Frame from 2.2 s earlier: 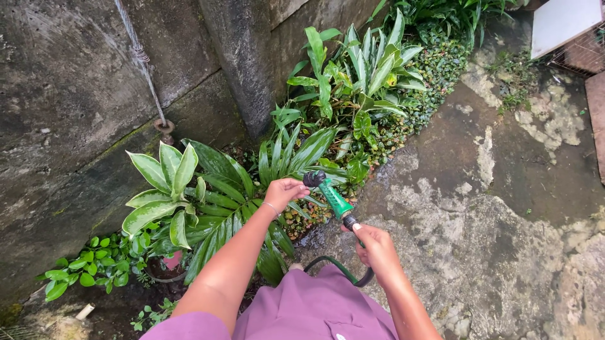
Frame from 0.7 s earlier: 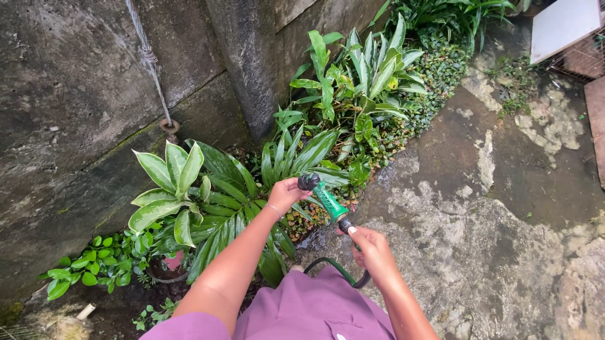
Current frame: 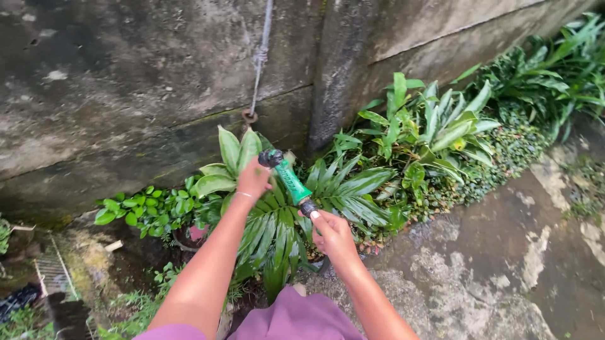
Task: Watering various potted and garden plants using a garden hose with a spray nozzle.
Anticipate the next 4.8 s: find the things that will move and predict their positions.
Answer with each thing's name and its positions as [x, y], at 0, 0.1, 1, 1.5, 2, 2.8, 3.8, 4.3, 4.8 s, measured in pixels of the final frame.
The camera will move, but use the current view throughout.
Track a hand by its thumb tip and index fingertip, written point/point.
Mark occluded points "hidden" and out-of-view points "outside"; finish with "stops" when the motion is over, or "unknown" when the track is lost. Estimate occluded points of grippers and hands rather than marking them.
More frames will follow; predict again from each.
green spray nozzle on garden hose: [290, 180] [294, 186] [298, 216] [312, 215] [312, 218] [265, 216] [267, 224] [270, 231] [271, 238]
left hand: [268, 171]/[265, 160] [278, 178]/[277, 176] [283, 205]/[287, 201] [285, 201]/[287, 195] [279, 216]/[283, 202] [238, 208]/[238, 201] [257, 238]/[248, 219] [259, 235]/[249, 218] [259, 231]/[249, 216]
right hand: [313, 214]/[305, 211] [314, 218]/[306, 217] [324, 251]/[318, 259] [333, 255]/[326, 261] [337, 253]/[336, 267] [288, 246]/[279, 250] [286, 265]/[282, 275] [290, 272]/[282, 274] [292, 276]/[284, 274]

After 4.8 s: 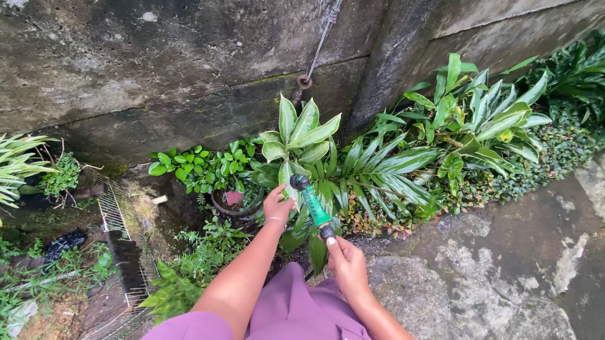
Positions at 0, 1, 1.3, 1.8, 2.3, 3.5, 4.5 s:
green spray nozzle on garden hose: [313, 205] [328, 199] [330, 201] [324, 201] [321, 202] [336, 179] [341, 171]
left hand: [293, 200]/[284, 185] [290, 201]/[299, 190] [310, 206]/[308, 180] [294, 196]/[304, 186] [292, 206]/[308, 197] [302, 210]/[309, 193] [290, 199]/[312, 176]
right hand: [331, 244]/[322, 241] [340, 240]/[329, 233] [341, 242]/[330, 240] [337, 243]/[329, 253] [337, 244]/[326, 244] [345, 219]/[334, 218] [350, 206]/[340, 205]

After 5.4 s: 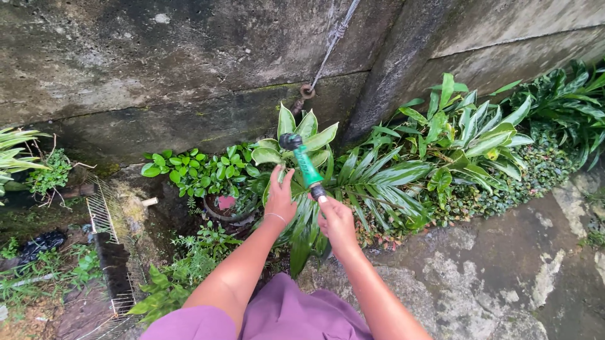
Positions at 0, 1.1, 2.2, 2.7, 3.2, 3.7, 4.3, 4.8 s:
green spray nozzle on garden hose: [305, 164] [311, 198] [317, 200] [305, 200] [318, 195] [321, 198] [317, 200] [294, 211]
left hand: [292, 202]/[291, 170] [296, 220]/[291, 198] [291, 220]/[295, 193] [287, 219]/[295, 194] [283, 222]/[301, 196] [282, 222]/[299, 195] [270, 204]/[268, 178] [276, 198]/[277, 193]
right hand: [322, 202]/[312, 200] [325, 233]/[314, 228] [328, 237]/[318, 230] [321, 240]/[311, 236] [328, 234]/[322, 243] [330, 236]/[320, 228] [327, 237]/[317, 229] [314, 244]/[302, 243]

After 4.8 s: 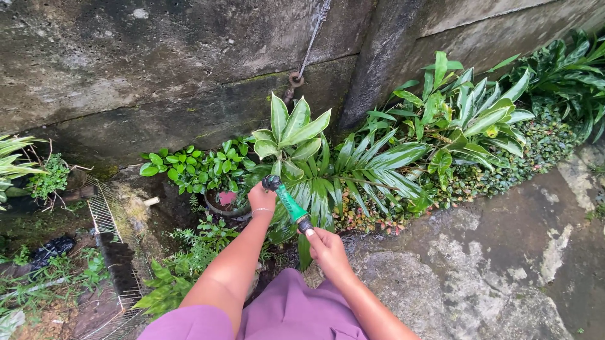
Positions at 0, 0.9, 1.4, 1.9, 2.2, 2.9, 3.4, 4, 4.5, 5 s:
green spray nozzle on garden hose: [288, 202] [297, 195] [296, 198] [323, 186] [305, 191] [379, 168] [457, 192] [338, 185] [440, 185] [390, 158]
left hand: [272, 191]/[273, 186] [272, 186]/[271, 182] [280, 193]/[279, 189] [279, 208]/[282, 200] [275, 213]/[283, 197] [273, 215]/[274, 189] [276, 219]/[276, 189] [304, 215]/[306, 185] [303, 214]/[304, 184] [304, 209]/[305, 179]
right hand: [310, 234]/[299, 233] [315, 230]/[311, 241] [315, 231]/[305, 230] [330, 224]/[322, 215] [320, 227]/[311, 229] [369, 208]/[362, 199] [435, 223]/[439, 216] [352, 223]/[348, 207] [424, 216]/[418, 208] [389, 200]/[385, 188]

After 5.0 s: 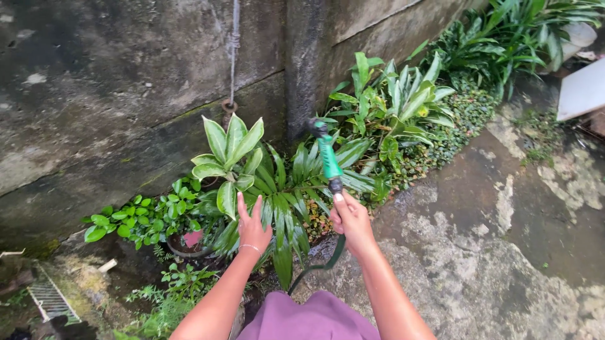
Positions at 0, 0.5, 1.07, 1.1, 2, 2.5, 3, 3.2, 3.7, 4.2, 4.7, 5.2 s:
green spray nozzle on garden hose: [328, 157] [223, 178] [157, 223] [157, 234] [183, 270] [166, 290] [161, 285] [160, 269] [155, 294] [152, 305] [148, 321] [169, 318]
left hand: [265, 226]/[259, 197] [263, 232]/[253, 205] [237, 275]/[238, 261] [236, 278]/[237, 264] [132, 312]/[136, 296] [141, 301]/[145, 294] [130, 301]/[130, 292] [128, 305]/[129, 294] [135, 292]/[146, 300] [161, 307]/[162, 304] [166, 305]/[161, 309] [166, 304]/[165, 292]
right hand: [337, 196]/[332, 186] [265, 206]/[254, 192] [208, 226]/[198, 228] [209, 233]/[199, 236] [233, 266]/[220, 267] [215, 279]/[204, 281] [210, 270]/[207, 280] [208, 267]/[205, 276] [205, 281]/[213, 292] [203, 287]/[214, 297] [199, 300]/[202, 310] [219, 288]/[233, 293]

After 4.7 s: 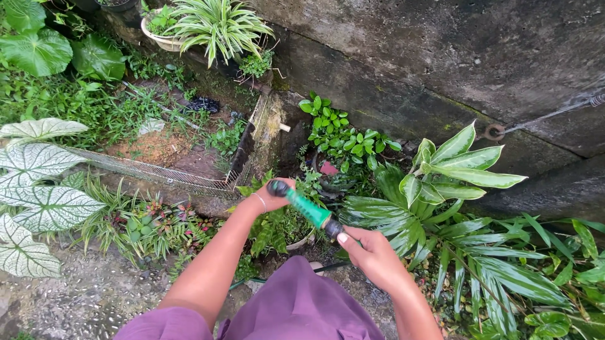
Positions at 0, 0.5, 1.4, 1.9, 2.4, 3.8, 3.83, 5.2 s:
green spray nozzle on garden hose: [306, 208] [310, 220] [341, 210] [478, 246] [488, 281] outside outside outside
left hand: [296, 199]/[293, 198] [299, 200]/[304, 192] [315, 184]/[321, 180] [402, 215]/[416, 211] [421, 224]/[427, 221] [423, 226]/[439, 198] [423, 226]/[438, 196] [475, 265]/[483, 219]
right hand: [342, 239]/[332, 244] [351, 246]/[357, 263] [376, 247]/[367, 257] [476, 299]/[463, 305] [489, 335]/[473, 333] outside outside outside

